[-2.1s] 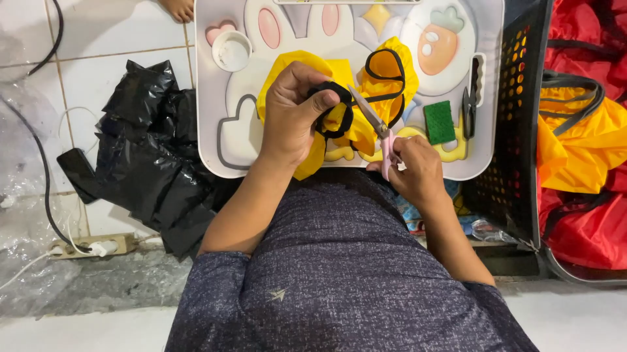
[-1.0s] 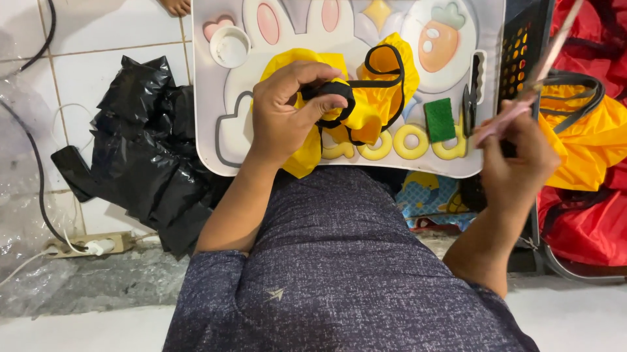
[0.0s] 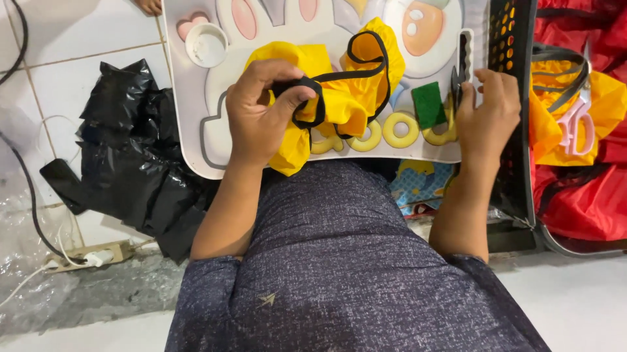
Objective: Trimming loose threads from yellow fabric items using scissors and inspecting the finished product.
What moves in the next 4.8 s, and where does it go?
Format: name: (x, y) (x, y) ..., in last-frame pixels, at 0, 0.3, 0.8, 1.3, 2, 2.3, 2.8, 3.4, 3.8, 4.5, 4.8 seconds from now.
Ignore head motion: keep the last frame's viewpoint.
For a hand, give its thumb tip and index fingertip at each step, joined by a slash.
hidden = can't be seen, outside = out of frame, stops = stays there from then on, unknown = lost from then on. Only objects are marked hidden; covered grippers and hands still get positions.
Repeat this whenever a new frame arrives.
black thread snips: (457, 90) (461, 77) (471, 86) (351, 104) (343, 104) (345, 106) (345, 107) (340, 105) (338, 109) (344, 117) (347, 118)
left hand: (313, 92)/(298, 77) (305, 80)/(294, 68) (310, 89)/(297, 66) (319, 97)/(310, 75) (323, 99)/(315, 75) (322, 98)/(314, 74) (321, 94)/(316, 71) (320, 93)/(317, 75) (318, 94)/(313, 76) (324, 107)/(302, 80) (325, 106)/(306, 84)
right hand: (472, 84)/(477, 76) (450, 74)/(469, 70) (469, 84)/(477, 72) (347, 114)/(353, 89) (345, 113)/(345, 88) (344, 115)/(347, 90) (344, 114)/(346, 91) (341, 115)/(346, 95) (339, 119)/(344, 96) (342, 126)/(346, 102) (347, 129)/(353, 101)

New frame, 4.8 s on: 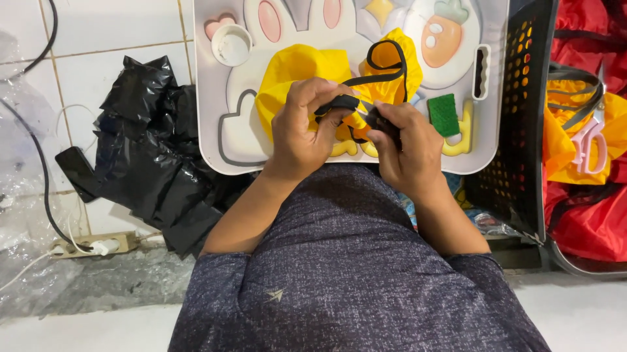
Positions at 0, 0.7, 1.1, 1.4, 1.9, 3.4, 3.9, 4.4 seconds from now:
yellow fabric cover with black trim: (338, 88) (338, 89) (333, 94) (326, 100) (318, 109) (280, 85) stops
black thread snips: (374, 117) (377, 112) (383, 93) (388, 87) (392, 89) (392, 111) (363, 124) (369, 120)
left hand: (349, 107)/(333, 84) (347, 108)/(348, 105) (329, 107)/(324, 111) (318, 104)/(309, 115) (304, 117)/(312, 110) (325, 101)/(328, 97) (326, 106)/(326, 96) (328, 107)/(322, 93)
right hand: (369, 130)/(377, 104) (339, 122)/(364, 98) (369, 102)/(364, 103) (379, 98)/(367, 94) (381, 98)/(368, 97) (393, 126)/(387, 94) (353, 127)/(365, 106) (361, 124)/(372, 106)

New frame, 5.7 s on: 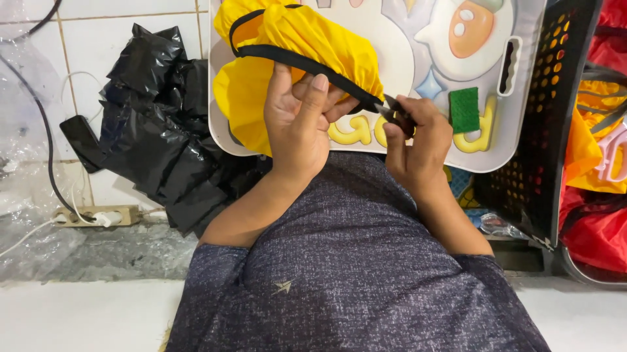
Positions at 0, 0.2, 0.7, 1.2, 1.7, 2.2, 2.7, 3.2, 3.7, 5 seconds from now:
yellow fabric cover with black trim: (289, 64) (292, 67) (303, 72) (337, 54) (316, 57) (312, 73) (304, 77) (309, 85) (303, 84) (323, 80)
black thread snips: (397, 114) (378, 108) (397, 121) (477, 105) (443, 102) (440, 107) (420, 98) (437, 89) (436, 91) (457, 93)
left hand: (322, 81)/(307, 42) (332, 89)/(319, 49) (334, 89)/(355, 64) unknown
right hand: (390, 125)/(405, 99) (378, 117)/(386, 99) (383, 105)/(390, 99) (466, 90)/(473, 88) (427, 89)/(439, 85) (418, 92)/(425, 85) (401, 99)/(396, 101) (415, 96)/(407, 95) (404, 95)/(407, 89) (451, 51)/(453, 79)

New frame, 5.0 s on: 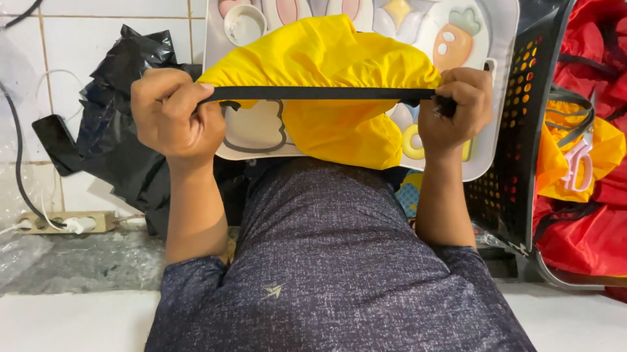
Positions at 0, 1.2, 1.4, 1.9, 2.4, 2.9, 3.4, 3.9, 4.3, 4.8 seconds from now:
yellow fabric cover with black trim: (323, 86) (346, 93) (348, 93) (341, 97) (336, 94) (341, 96) (344, 94) (323, 91) (320, 93) (313, 86)
black thread snips: (444, 105) (391, 147) (402, 144) (451, 111) (473, 105) (450, 99) (423, 115) (436, 120) (431, 123) (432, 118)
left hand: (194, 80)/(210, 83) (285, 94)/(290, 105) (262, 88)/(270, 113) (273, 99)/(277, 122) (265, 100)/(266, 117) (306, 106)/(317, 101) (305, 89)/(298, 89) (221, 101)/(245, 63) (242, 81)/(244, 45) (229, 74)/(215, 38)
right hand: (439, 67)/(441, 92) (382, 109)/(383, 100) (406, 98)/(396, 92) (423, 84)/(413, 82) (438, 84)/(432, 82) (418, 72)/(420, 62) (424, 77)/(430, 80) (440, 96)/(449, 93) (443, 97)/(444, 86) (444, 93)/(442, 100)

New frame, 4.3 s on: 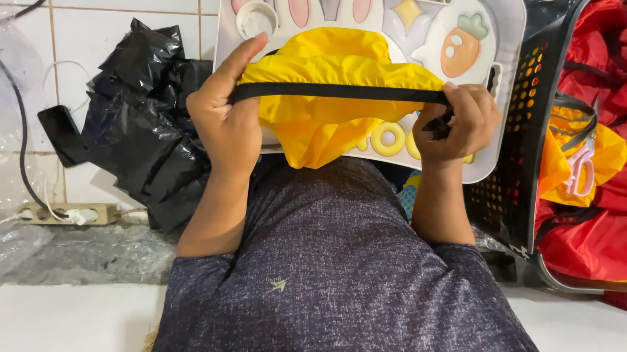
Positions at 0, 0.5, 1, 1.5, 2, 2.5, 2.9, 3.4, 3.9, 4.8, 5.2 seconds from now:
yellow fabric cover with black trim: (330, 92) (325, 84) (371, 62) (332, 108) (332, 110) (336, 109) (339, 106) (340, 107) (344, 105) (345, 100) (336, 101)
black thread snips: (438, 125) (440, 120) (566, 137) (468, 104) (476, 104) (434, 111) (437, 112) (447, 102) (415, 126) (470, 110) (480, 109)
left hand: (255, 77)/(259, 42) (242, 70)/(232, 33) (222, 35)/outside (297, 94)/(287, 92) (264, 69)/(261, 95) (298, 92)/(301, 95) (301, 109)/(307, 105) (304, 99)/(314, 95) (324, 76)/(334, 81) (297, 71)/(273, 64) (268, 65)/(263, 59)
right hand: (450, 100)/(452, 88) (452, 95)/(450, 102) (569, 84)/(609, 117) (428, 98)/(427, 97) (441, 85)/(442, 94) (403, 95)/(404, 94) (416, 95)/(414, 89) (447, 94)/(432, 87) (412, 94)/(406, 97) (461, 78)/(459, 83) (457, 75)/(454, 70)

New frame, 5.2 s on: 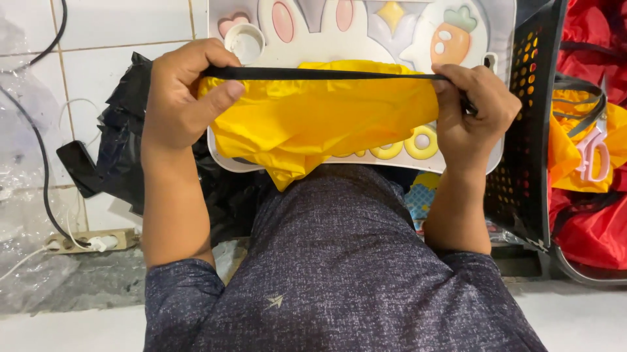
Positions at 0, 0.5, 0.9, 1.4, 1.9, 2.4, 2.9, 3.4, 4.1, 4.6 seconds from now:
black thread snips: (467, 104) (412, 137) (358, 140) (366, 129) (379, 129) (399, 108) (369, 127) (361, 125) (378, 123) (361, 127)
left hand: (246, 87)/(242, 81) (284, 87)/(270, 92) (313, 103)/(309, 88) (325, 111)/(309, 95) (328, 121)/(316, 110) (327, 114)/(314, 98) (321, 111)/(309, 97) (328, 119)/(318, 107) stops
right hand: (439, 72)/(436, 67) (369, 121)/(389, 92) (353, 101)/(352, 105) (339, 111)/(339, 100) (344, 107)/(343, 112) (382, 108)/(383, 90) (348, 136)/(363, 104) (353, 134)/(362, 112) (367, 130)/(378, 110) (351, 137)/(363, 116)

